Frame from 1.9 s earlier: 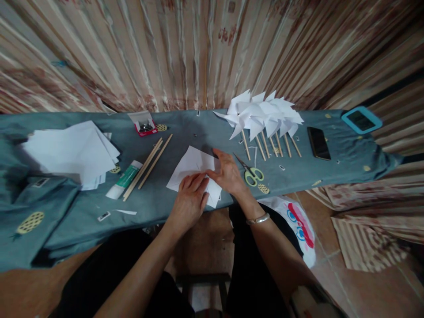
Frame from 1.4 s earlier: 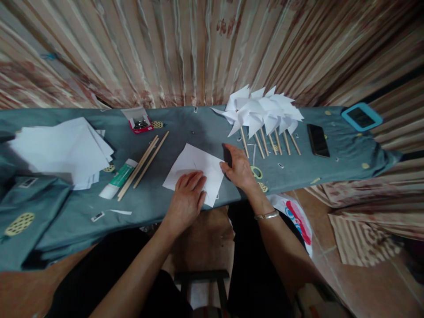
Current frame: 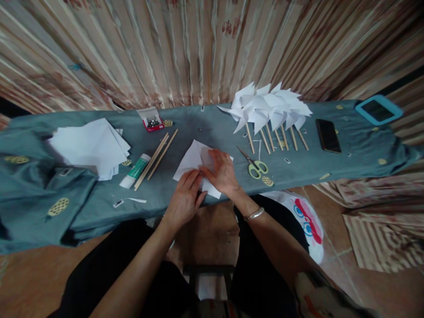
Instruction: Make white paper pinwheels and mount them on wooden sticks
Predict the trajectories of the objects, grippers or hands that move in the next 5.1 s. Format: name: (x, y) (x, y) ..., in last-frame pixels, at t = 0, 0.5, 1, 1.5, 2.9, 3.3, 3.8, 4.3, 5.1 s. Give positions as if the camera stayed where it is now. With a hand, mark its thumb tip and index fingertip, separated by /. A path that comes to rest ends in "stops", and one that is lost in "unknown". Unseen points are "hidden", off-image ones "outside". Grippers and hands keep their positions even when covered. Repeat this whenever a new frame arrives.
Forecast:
green and white glue stick: (137, 169) (137, 169) (137, 169) (137, 169) (136, 170) (132, 167) (193, 176) (216, 158) (224, 154)
white glue stick cap: (127, 182) (127, 182) (127, 182) (127, 182) hidden (123, 180) (181, 187) (159, 181) (131, 173)
left hand: (206, 191)/(205, 176) (196, 194)/(193, 179) (183, 196)/(181, 180) (191, 193)/(195, 181) (135, 178)/(128, 167) (129, 178)/(125, 170) (193, 187)/(191, 178) unknown
right hand: (201, 167)/(207, 151) (201, 167)/(207, 151) (201, 167)/(206, 152) (223, 149)/(218, 144) (212, 162)/(212, 150) (213, 160)/(212, 150) (196, 177)/(191, 170) (219, 152)/(215, 156) (227, 151)/(226, 155)

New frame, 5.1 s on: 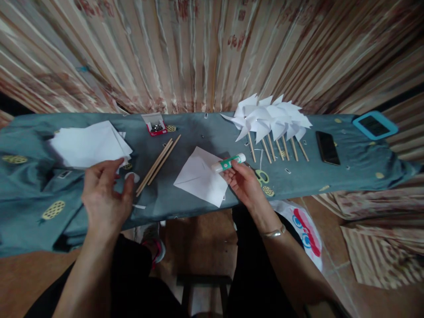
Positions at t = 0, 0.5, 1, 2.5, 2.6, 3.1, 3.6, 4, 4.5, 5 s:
green and white glue stick: (227, 163) (220, 162) (202, 165) (203, 169) (209, 168) (220, 163) (217, 163) (215, 163) (212, 163) (211, 164)
left hand: (138, 176)/(130, 159) (205, 185)/(200, 171) (200, 169)/(196, 165) (198, 171)/(197, 164) (205, 176)/(201, 163) (211, 196)/(215, 184) stops
right hand: (231, 160)/(228, 164) (224, 160)/(222, 161) (211, 173)/(210, 163) (215, 168)/(209, 168) (219, 164)/(214, 167) (215, 164)/(218, 165) unknown

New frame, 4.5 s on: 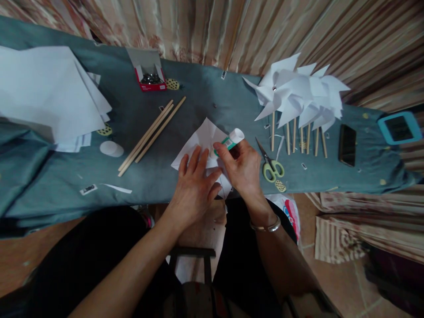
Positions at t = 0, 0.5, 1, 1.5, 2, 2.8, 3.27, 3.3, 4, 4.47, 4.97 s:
green and white glue stick: (228, 144) (225, 145) (225, 148) (229, 150) (231, 150) (233, 146) (230, 144) (230, 144) (226, 148) (258, 141) (250, 153)
white glue stick cap: (111, 149) (111, 149) (111, 149) (111, 149) (111, 149) (111, 149) (111, 149) (111, 149) (111, 149) (111, 149) (123, 149)
left hand: (216, 185)/(221, 172) (216, 185)/(221, 171) (216, 186)/(220, 172) (217, 185)/(222, 171) (216, 185)/(222, 172) (217, 186)/(221, 174) (217, 185)/(222, 173) (217, 185)/(222, 173) (217, 186)/(221, 174) (218, 184)/(222, 170) (141, 152)/(129, 126)
right hand: (215, 143)/(223, 150) (212, 147)/(221, 152) (213, 150)/(221, 155) (216, 153)/(224, 157) (218, 152)/(226, 156) (220, 146)/(229, 152) (218, 144)/(225, 149) (217, 144)/(225, 149) (213, 150)/(221, 154) (259, 133)/(252, 139) (255, 148)/(251, 149)

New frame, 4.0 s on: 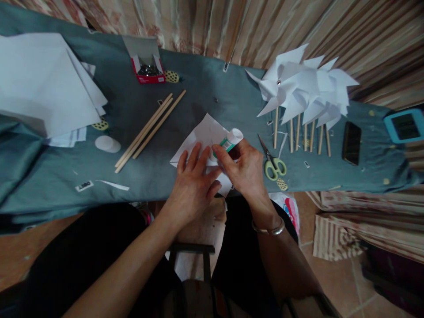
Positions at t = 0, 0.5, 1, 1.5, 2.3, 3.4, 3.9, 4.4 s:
green and white glue stick: (227, 144) (259, 137) (249, 149) (239, 154) (214, 165) (205, 175) (157, 156) (111, 138)
white glue stick cap: (107, 144) (107, 144) (119, 144) (134, 144) (179, 166) (181, 180) (133, 166) (88, 153)
left hand: (217, 183)/(222, 171) (218, 182)/(222, 168) (138, 148)/(125, 119) (144, 153)/(131, 132) (189, 178)/(182, 156) (192, 185)/(195, 171) unknown
right hand: (213, 146)/(222, 151) (262, 129)/(255, 135) (258, 145)/(253, 146) (250, 154)/(241, 151) (225, 173)/(221, 160) (210, 180)/(208, 168) (230, 166)/(223, 159) (240, 174)/(223, 167)

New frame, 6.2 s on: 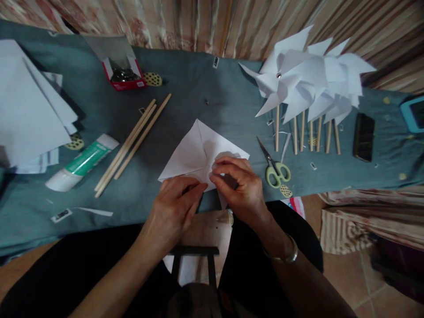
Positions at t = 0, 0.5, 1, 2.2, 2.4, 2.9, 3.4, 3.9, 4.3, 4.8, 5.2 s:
white paper square with diagonal cuts: (206, 164) (206, 165) (206, 165) (208, 164) (209, 164) (204, 167) (203, 166) (200, 172) stops
left hand: (200, 194)/(208, 188) (201, 193)/(208, 188) (201, 193)/(209, 188) (202, 191)/(206, 187) (198, 190)/(203, 183) (202, 200)/(208, 189) (206, 203)/(210, 199) (201, 211)/(206, 208) (203, 212)/(209, 200) (202, 213)/(208, 202) (201, 214)/(208, 204)
right hand: (214, 175)/(211, 175) (216, 175)/(210, 176) (219, 177)/(203, 171) (236, 159)/(222, 140) (237, 159)/(227, 140) (242, 175)/(234, 161) (245, 177)/(235, 171) (223, 191)/(221, 189) (212, 182)/(210, 183) (210, 180)/(209, 182) (209, 180)/(209, 181)

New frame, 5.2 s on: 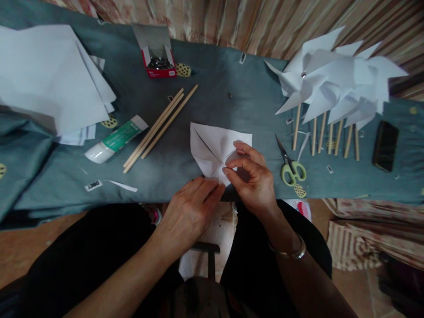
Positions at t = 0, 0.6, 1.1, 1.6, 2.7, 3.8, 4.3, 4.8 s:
white paper square with diagonal cuts: (221, 160) (221, 159) (220, 160) (220, 160) (219, 159) (212, 155) (214, 155) (220, 161)
left hand: (219, 199)/(225, 191) (220, 200)/(225, 191) (219, 199)/(225, 192) (220, 199)/(225, 192) (220, 197)/(221, 194) (209, 187)/(219, 175) (219, 192)/(222, 188) (218, 199)/(227, 190)
right hand: (226, 169)/(226, 170) (226, 170)/(226, 170) (227, 171)/(224, 170) (229, 172)/(217, 167) (221, 175)/(210, 166) (248, 162)/(246, 154) (264, 164)/(256, 156) (252, 184)/(236, 179)

